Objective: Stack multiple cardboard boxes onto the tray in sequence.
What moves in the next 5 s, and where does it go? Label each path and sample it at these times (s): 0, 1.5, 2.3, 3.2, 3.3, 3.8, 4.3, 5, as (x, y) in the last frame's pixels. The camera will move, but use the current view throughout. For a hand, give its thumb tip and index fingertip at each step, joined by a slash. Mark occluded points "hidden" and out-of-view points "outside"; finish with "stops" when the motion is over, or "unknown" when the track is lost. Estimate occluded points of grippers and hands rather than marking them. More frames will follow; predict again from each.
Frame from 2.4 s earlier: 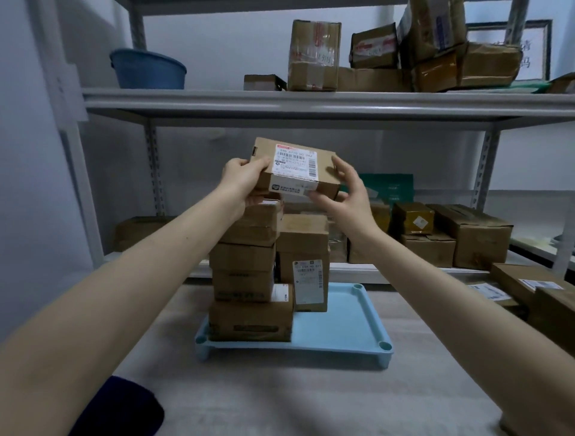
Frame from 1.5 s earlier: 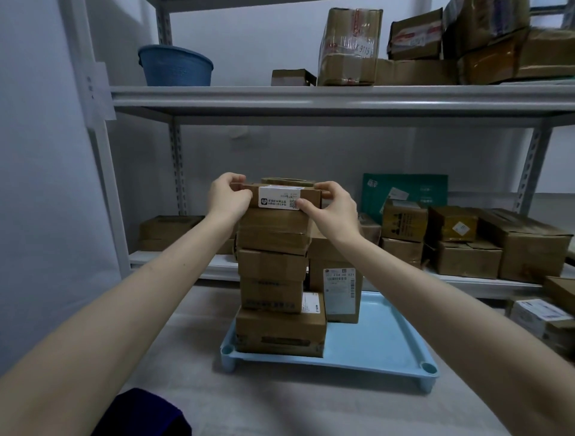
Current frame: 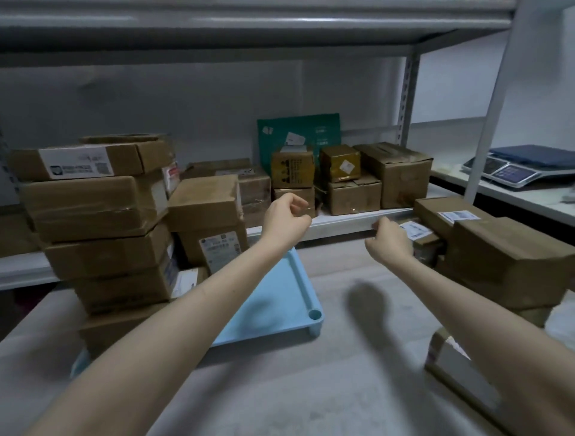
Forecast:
flat plain cardboard mailer box: (449, 216) (439, 198) (308, 209) (291, 251) (294, 254) (287, 261) (256, 257) (280, 263)
left hand: (305, 216)/(306, 204) (329, 236)/(330, 230) (283, 225)/(274, 225) (278, 257)/(267, 251) (277, 250)/(270, 251) (271, 248)/(268, 253) (272, 236)/(256, 249) (246, 229)/(269, 241)
right hand: (371, 239)/(375, 229) (432, 217)/(430, 210) (307, 210)/(321, 202) (302, 244)/(304, 247) (307, 243)/(303, 251) (302, 250)/(304, 250) (238, 291)/(268, 261) (303, 269)/(290, 274)

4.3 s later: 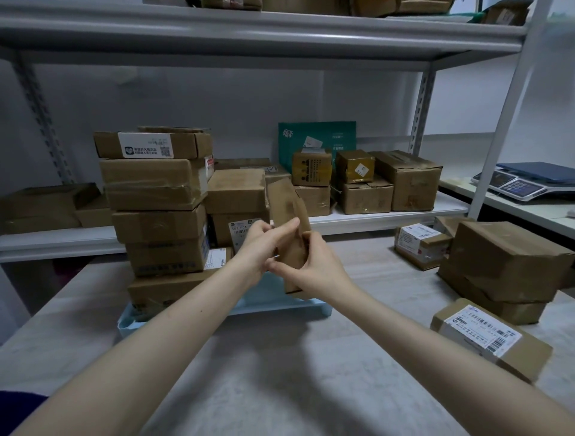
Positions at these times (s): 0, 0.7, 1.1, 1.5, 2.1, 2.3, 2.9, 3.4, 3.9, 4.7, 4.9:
flat plain cardboard mailer box: (289, 229) (306, 238) (327, 227) (308, 196) (182, 67) (159, 59) (151, 113) (157, 116) stops
small box with red-printed white tape: (490, 340) (490, 340) (490, 340) (490, 340) hidden hidden hidden hidden hidden (481, 357) (466, 333)
small worn brown cardboard box: (451, 225) (451, 225) (451, 225) (451, 225) (451, 225) (451, 225) (451, 225) (451, 225) (451, 225) (460, 232) (462, 234)
left hand: (298, 217)/(282, 230) (277, 210)/(296, 222) (285, 198)/(301, 207) (266, 160)/(271, 162) (157, 57)/(133, 48) (107, 24)/(123, 42) (105, 99)/(109, 86) (120, 93)/(112, 63) (267, 145)/(268, 129) (485, 376)/(511, 316) (472, 351)/(485, 306)
right hand: (268, 261)/(293, 239) (321, 251)/(309, 254) (310, 228)/(287, 242) (306, 199)/(279, 215) (218, 81)/(213, 85) (188, 56)/(203, 65) (152, 85)/(187, 106) (176, 113)/(194, 98) (272, 144)/(270, 151) outside/(570, 246) outside/(532, 270)

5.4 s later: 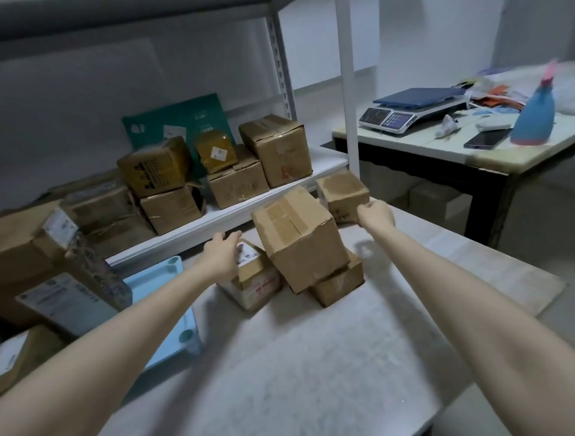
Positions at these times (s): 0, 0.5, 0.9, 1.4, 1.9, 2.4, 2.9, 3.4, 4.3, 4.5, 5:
cardboard box marked 16-50: (299, 236) (310, 235) (288, 238) (239, 215) (154, 229) (105, 267) (79, 293) (61, 270) outside outside outside
small box with red-printed white tape: (250, 274) (240, 286) stops
small worn brown cardboard box: (342, 196) (333, 186) (325, 201) (328, 208) stops
left hand: (234, 265)/(238, 230) (301, 226)/(299, 186) (273, 231)/(274, 204) (206, 216)/(206, 218) (31, 211)/(85, 224) (24, 259)/(25, 244) (25, 279)/(18, 294) (11, 265)/(65, 270) outside outside outside
right hand: (359, 211)/(356, 217) (310, 196)/(347, 185) (301, 211)/(328, 201) (279, 195)/(253, 192) (160, 222)/(175, 185) (146, 247)/(152, 267) (108, 272)/(123, 280) (128, 259)/(127, 267) outside/(87, 160) outside/(32, 158) outside/(35, 174)

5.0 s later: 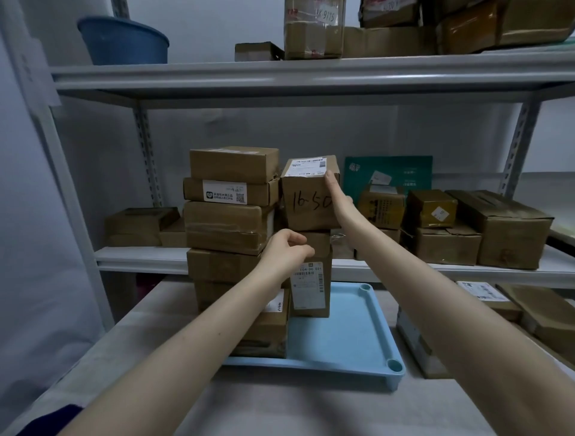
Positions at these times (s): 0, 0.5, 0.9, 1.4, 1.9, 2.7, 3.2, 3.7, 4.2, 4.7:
small box with red-printed white tape: (422, 349) (422, 349) (422, 349) (422, 349) (422, 349) (425, 331) (417, 292) (401, 292) (364, 299) (373, 295)
left hand: (312, 247)/(306, 237) (313, 241)/(307, 224) (279, 201)/(259, 142) (276, 212)/(251, 155) (344, 232)/(328, 188) (402, 329)/(386, 308) (395, 305)/(386, 309) (401, 301)/(384, 299) (376, 293)/(340, 277) (358, 280)/(359, 284)
right hand: (327, 169)/(339, 191) (324, 195)/(328, 208) (326, 204)/(328, 206) (329, 216)/(328, 210) (353, 228)/(349, 241) (419, 348)/(447, 325) (462, 300)/(440, 303) (437, 304)/(388, 314) (388, 313)/(397, 300) (387, 306)/(387, 287)

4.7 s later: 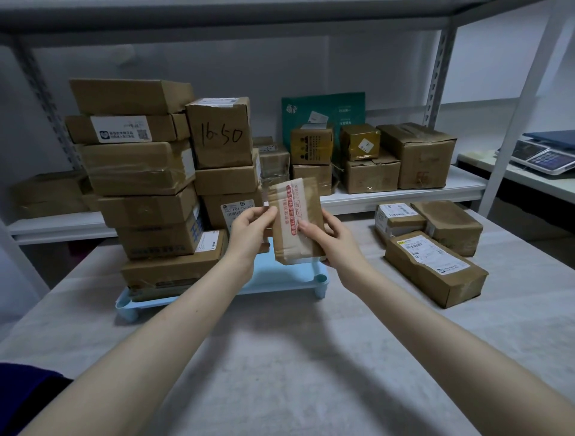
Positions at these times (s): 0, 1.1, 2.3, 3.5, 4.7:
small box with red-printed white tape: (296, 220) (283, 225) (221, 113) (196, 72) (204, 76)
left hand: (275, 205)/(280, 210) (284, 213)/(258, 212) (221, 125)/(218, 125) (151, 90)/(156, 67) (296, 166)/(303, 157)
right hand: (300, 223)/(304, 209) (291, 230)/(311, 221) (241, 146)/(262, 115) (174, 66)/(215, 40) (332, 158)/(330, 175)

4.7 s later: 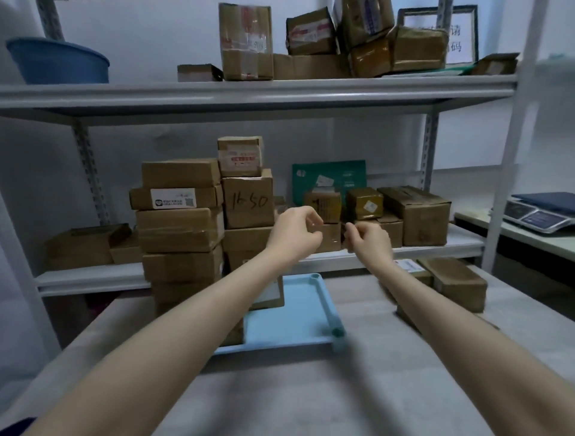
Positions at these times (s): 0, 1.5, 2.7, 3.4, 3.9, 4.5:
long box with yellow-cornered shipping label: (440, 322) (343, 274) (293, 291) (303, 293) (302, 292) (268, 268)
left hand: (320, 231)/(324, 223) (316, 273)/(320, 292) (296, 299)/(284, 279) (307, 274)/(305, 277) (295, 289)/(281, 285) (272, 268)/(254, 259)
right hand: (347, 223)/(345, 237) (363, 274)/(335, 286) (335, 269)/(325, 290) (302, 286)/(315, 266) (316, 282)/(308, 280) (292, 281)/(285, 271)

